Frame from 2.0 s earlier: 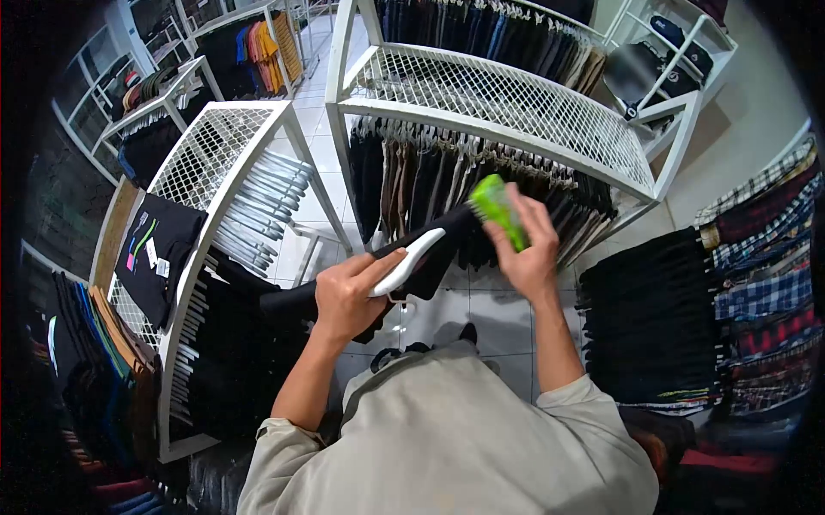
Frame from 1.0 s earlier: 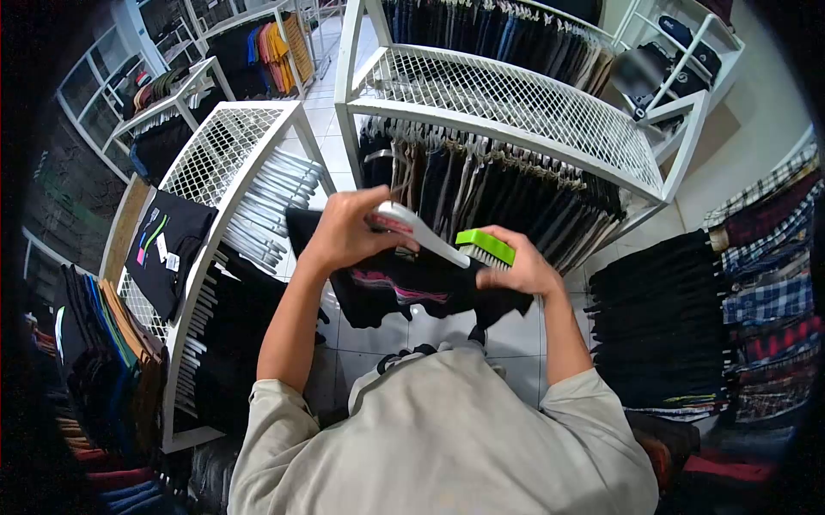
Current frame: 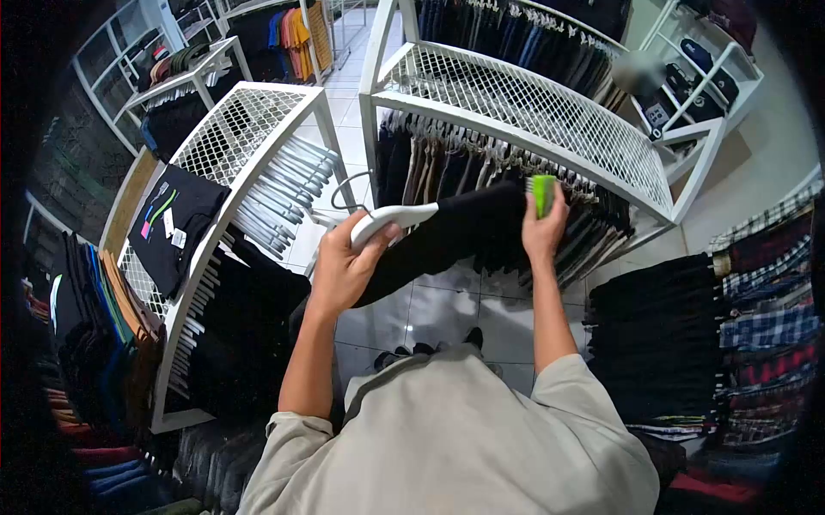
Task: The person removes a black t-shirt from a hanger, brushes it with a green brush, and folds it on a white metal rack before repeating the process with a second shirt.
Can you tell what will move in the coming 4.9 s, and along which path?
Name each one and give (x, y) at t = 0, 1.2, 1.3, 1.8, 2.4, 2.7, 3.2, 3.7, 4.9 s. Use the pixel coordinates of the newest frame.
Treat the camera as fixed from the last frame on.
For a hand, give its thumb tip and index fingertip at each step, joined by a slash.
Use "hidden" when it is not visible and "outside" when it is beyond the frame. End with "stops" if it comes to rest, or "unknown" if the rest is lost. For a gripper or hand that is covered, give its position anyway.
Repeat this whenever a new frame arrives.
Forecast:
black t-shirt with pink print: (432, 242) (421, 286) (418, 278) (406, 245) (416, 249) (424, 251) (443, 262) (433, 273) (615, 225)
white hanger with red label: (387, 220) (411, 261) (408, 263) (408, 279) (412, 287) (413, 285) (393, 265) (385, 232) (619, 188)
green brush: (540, 194) (488, 231) (496, 218) (516, 198) (524, 209) (532, 208) (543, 218) (557, 226) (659, 184)
left hand: (394, 227)/(389, 230) (391, 271)/(409, 242) (389, 272)/(408, 243) (394, 278)/(412, 258) (397, 283)/(415, 272) (398, 284)/(417, 269) (383, 272)/(390, 248) (371, 217)/(384, 242) (626, 203)/(617, 190)
right hand: (530, 196)/(555, 183) (477, 248)/(509, 204) (484, 231)/(511, 193) (510, 205)/(526, 178) (514, 219)/(531, 191) (525, 214)/(542, 191) (527, 224)/(559, 204) (539, 228)/(577, 212) (652, 184)/(665, 180)

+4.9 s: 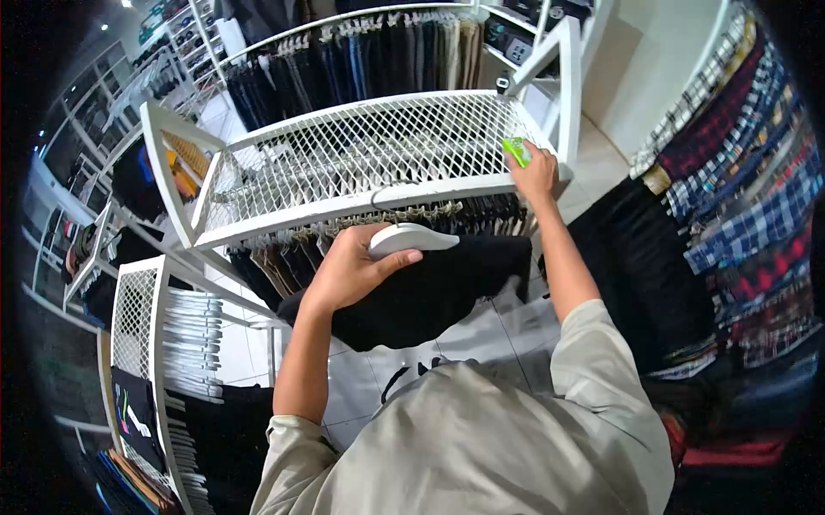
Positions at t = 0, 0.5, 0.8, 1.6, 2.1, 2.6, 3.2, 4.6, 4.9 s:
black t-shirt with pink print: (419, 294) (362, 296) (299, 327) (271, 364) (364, 244) (333, 103) (354, 158) stops
white hanger with red label: (406, 239) (312, 250) (231, 280) (203, 307) (330, 161) outside (353, 75) hidden hidden
left hand: (419, 258)/(411, 239) (333, 263)/(319, 243) (262, 277)/(205, 283) (206, 329)/(186, 297) (275, 240)/(236, 255) (256, 14)/(229, 34) (312, 91)/(294, 103) (301, 90)/(299, 97) (299, 91)/(294, 98)
right hand: (508, 156)/(526, 139) (402, 250)/(390, 229) (315, 305)/(314, 285) (292, 270)/(280, 250) (435, 180)/(439, 161) outside (347, 61)/(363, 54) (334, 112)/(331, 119) (334, 101)/(338, 109)

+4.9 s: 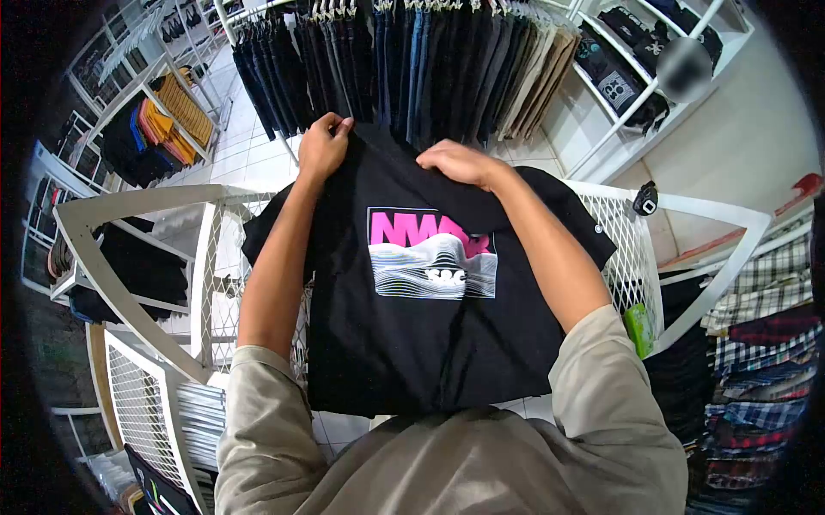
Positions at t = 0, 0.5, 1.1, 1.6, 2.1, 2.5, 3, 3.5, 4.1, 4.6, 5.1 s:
black t-shirt with pink print: (432, 277) (435, 275) (435, 284) (436, 276) (432, 312) (434, 308) (441, 342) (439, 347) (429, 300) (431, 281) (435, 284)
white hanger with red label: hidden hidden hidden hidden hidden hidden hidden hidden (417, 417) (416, 403) (491, 446)
left hand: (350, 118)/(339, 125) (413, 283)/(384, 265) (425, 355)/(391, 347) (445, 353)/(404, 363) (396, 431)/(380, 425) (418, 435)/(406, 436) (413, 477)/(407, 468) (343, 435)/(336, 426) (324, 303)/(323, 283) (364, 386)/(373, 370) (366, 383)/(371, 369)
right hand: (419, 164)/(420, 173) (530, 193)/(537, 187) (513, 176)/(526, 173) (434, 217)/(455, 211) (486, 347)/(495, 329) (448, 439)/(455, 422) (514, 454)/(512, 449) (537, 471)/(543, 457) (503, 353)/(529, 338) (409, 390)/(432, 365) (510, 465)/(524, 439)

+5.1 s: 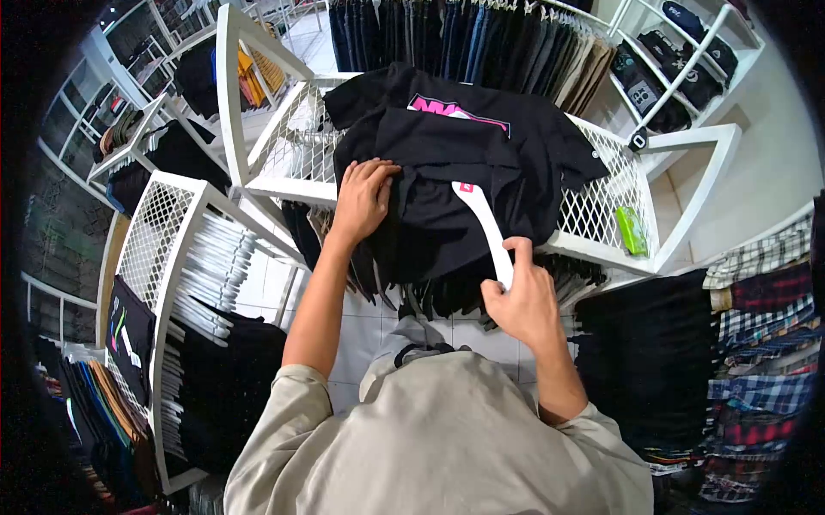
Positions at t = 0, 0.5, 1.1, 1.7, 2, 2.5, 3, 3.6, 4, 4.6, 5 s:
white hanger with red label: (480, 212) (444, 222) (259, 312) (211, 348) (218, 361) (198, 348) (194, 343) (202, 344) hidden hidden hidden
left hand: (387, 180)/(395, 168) (446, 240)/(439, 242) (250, 330)/(251, 316) (230, 367)/(214, 355) (239, 370)/(226, 359) (209, 363)/(209, 352) (197, 352)/(202, 341) (206, 359)/(210, 349) (224, 354)/(235, 346) (333, 181)/(342, 177) (396, 67)/(389, 67)
right hand: (497, 280)/(513, 246) (458, 306)/(462, 276) (373, 286)/(363, 265) (281, 369)/(273, 356) (274, 379)/(268, 366) (211, 354)/(210, 344) (203, 342)/(205, 341) (219, 351)/(219, 341) (262, 342)/(261, 326) (492, 201)/(492, 187) (527, 91)/(531, 91)

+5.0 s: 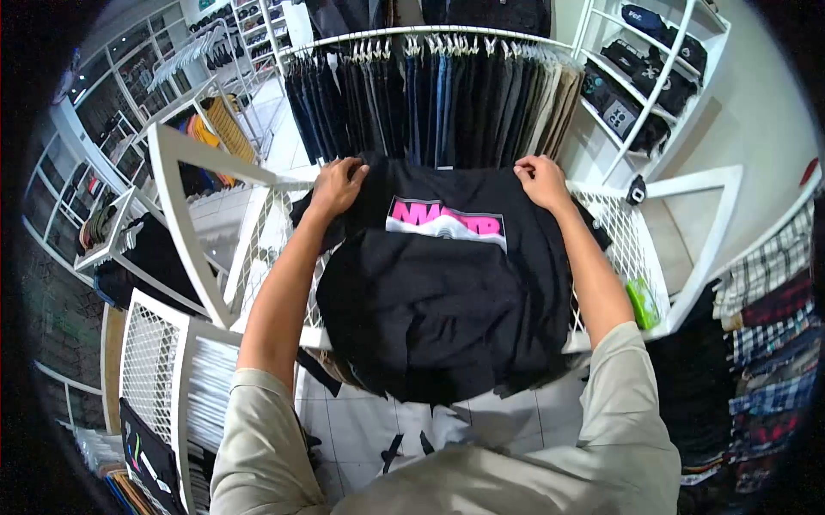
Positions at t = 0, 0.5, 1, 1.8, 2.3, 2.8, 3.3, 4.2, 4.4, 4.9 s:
black t-shirt with pink print: (441, 270) (438, 268) (440, 259) (391, 497) (392, 499) (294, 509) (321, 509) outside (291, 484) (249, 449)
left hand: (366, 165)/(357, 163) (363, 152)/(354, 146) (247, 143)/(245, 141) (170, 455)/(172, 436) (164, 423)/(157, 400) unknown
right hand: (516, 168)/(519, 165) (509, 152)/(516, 155) (627, 120)/(621, 117) (647, 475)/(653, 437) outside outside/(353, 472) outside (433, 484)/(438, 477) (437, 463)/(439, 458) (322, 472)/(324, 460)

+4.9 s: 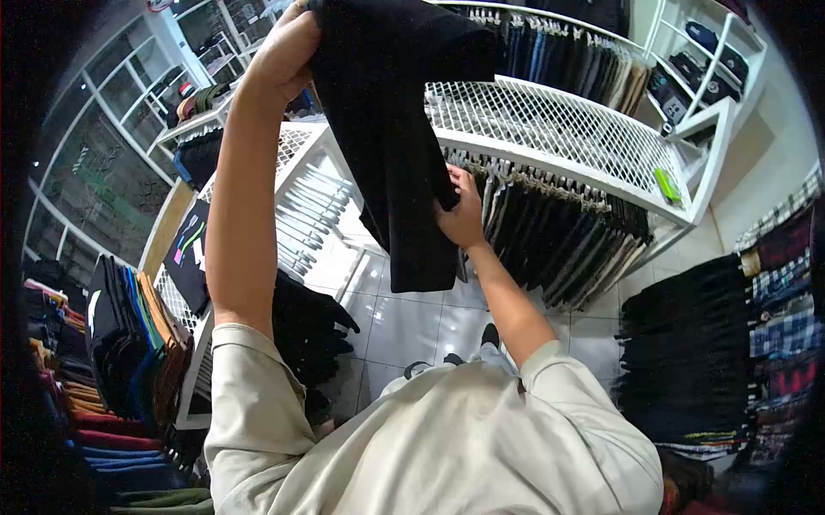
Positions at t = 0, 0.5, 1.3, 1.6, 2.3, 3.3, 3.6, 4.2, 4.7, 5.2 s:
black t-shirt with pink print: (393, 142) (352, 167) (336, 157) (351, 173) (481, 200) (537, 127) (537, 123) (521, 149) (525, 130) (520, 119)
left hand: (320, 6)/(335, 4) (240, 27)/(262, 32) (256, 35)/(274, 26) (251, 51)/(267, 49) (336, 93)/(339, 92) (458, 40)/(455, 44) (419, 51)/(425, 50) (433, 84)/(438, 77) (411, 53)/(416, 51) (415, 104)/(404, 99)
right hand: (433, 190)/(446, 169) (448, 245)/(452, 237) (406, 221)/(410, 208) (456, 241)/(462, 234) (684, 205)/(677, 202) (634, 110)/(637, 116) (654, 129)/(652, 130) (636, 143)/(636, 140) (649, 119)/(648, 122) (559, 130)/(560, 127)

